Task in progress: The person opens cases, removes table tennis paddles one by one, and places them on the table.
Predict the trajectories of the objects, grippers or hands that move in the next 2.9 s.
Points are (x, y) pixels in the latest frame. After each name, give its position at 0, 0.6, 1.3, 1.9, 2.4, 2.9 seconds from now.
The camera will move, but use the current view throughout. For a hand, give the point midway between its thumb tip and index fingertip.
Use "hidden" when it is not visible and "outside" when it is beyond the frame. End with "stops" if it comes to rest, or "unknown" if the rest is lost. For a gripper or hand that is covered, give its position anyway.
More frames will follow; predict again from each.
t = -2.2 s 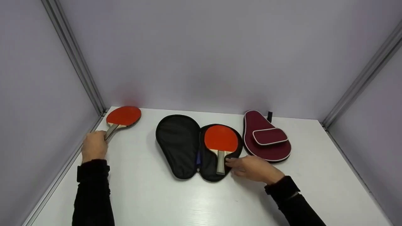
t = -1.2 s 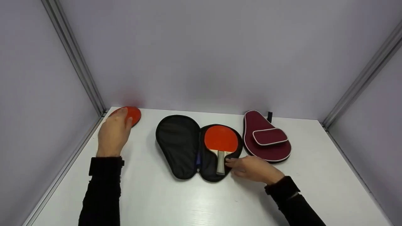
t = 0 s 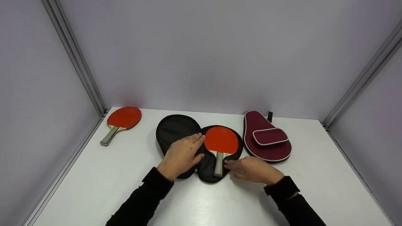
red table tennis paddle: (221, 144) (221, 145) (220, 145) (220, 141) (217, 136) (214, 136)
left hand: (205, 144) (219, 165) (221, 167) (220, 159) (212, 146) (204, 141)

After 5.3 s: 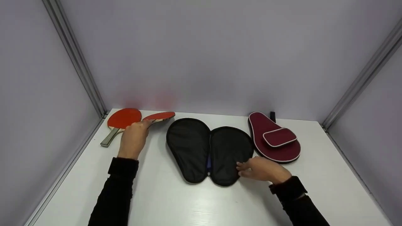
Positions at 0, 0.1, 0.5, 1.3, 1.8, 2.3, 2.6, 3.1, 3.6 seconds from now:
blue paddle case with black lining: (209, 151) (209, 151) (209, 151) (209, 151) (209, 151) (209, 151) (210, 150) (206, 150) (201, 154)
left hand: (151, 125) (151, 125) (147, 128) (149, 145) (153, 137) (172, 134) (173, 130) (174, 124) (175, 123)
right hand: (238, 172) (238, 172) (238, 172) (238, 172) (238, 172) (238, 172) (238, 172) (234, 168) (236, 162)

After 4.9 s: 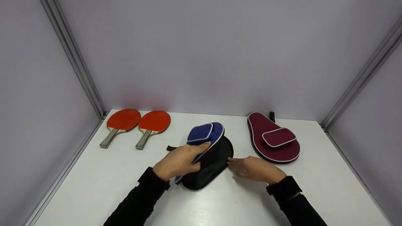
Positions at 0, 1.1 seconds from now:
left hand: (205, 152) (194, 164)

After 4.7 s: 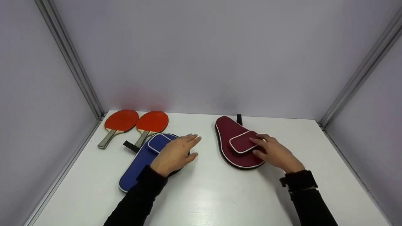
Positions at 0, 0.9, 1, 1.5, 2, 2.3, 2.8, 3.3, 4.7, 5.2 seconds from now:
maroon paddle case: (239, 143) (226, 148) (226, 148) (225, 149) (225, 149) (225, 150) (224, 145) (223, 142) (232, 151) (240, 160)
left hand: (199, 145) (227, 147) (229, 147) (228, 148) (227, 150) (228, 150) (228, 145) (228, 141) (242, 153) (246, 169)
right hand: (252, 144) (240, 150) (239, 151) (246, 146) (250, 161) (250, 161) (252, 159) (246, 166) (267, 159) (269, 155)

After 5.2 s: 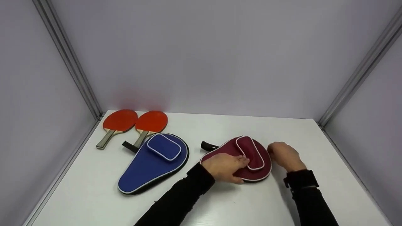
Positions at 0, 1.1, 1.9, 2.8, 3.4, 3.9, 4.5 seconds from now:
maroon paddle case: (239, 159) (229, 149) (228, 143) (228, 143) (228, 145) (228, 153) (227, 155)
left hand: (246, 169) (231, 156) (231, 150) (227, 148) (222, 149) (230, 166) (232, 173)
right hand: (269, 154) (263, 153) (259, 156) (245, 163) (253, 160) (256, 157) (255, 157)

